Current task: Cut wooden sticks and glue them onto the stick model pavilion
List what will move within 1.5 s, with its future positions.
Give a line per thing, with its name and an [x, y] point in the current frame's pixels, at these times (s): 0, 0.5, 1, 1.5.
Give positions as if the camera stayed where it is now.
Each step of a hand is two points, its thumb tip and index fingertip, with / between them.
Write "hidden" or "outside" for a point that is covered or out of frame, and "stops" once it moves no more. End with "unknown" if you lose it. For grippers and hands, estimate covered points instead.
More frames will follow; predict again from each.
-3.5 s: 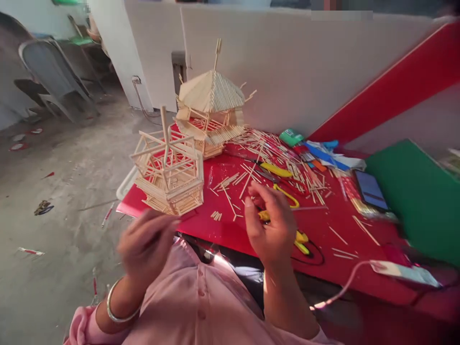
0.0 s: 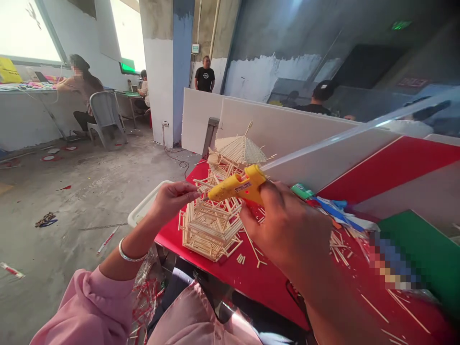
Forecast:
yellow hot glue gun: [245, 185] [232, 184] [266, 188] hidden
short wooden stick: [201, 193] [200, 195] [193, 199] [223, 255]
left hand: [200, 195]/[199, 195] [201, 195]/[201, 197] [195, 202]/[195, 205] [218, 255]/[221, 253]
right hand: [250, 200]/[258, 185] [244, 198]/[249, 185] [265, 202]/[277, 188] unknown

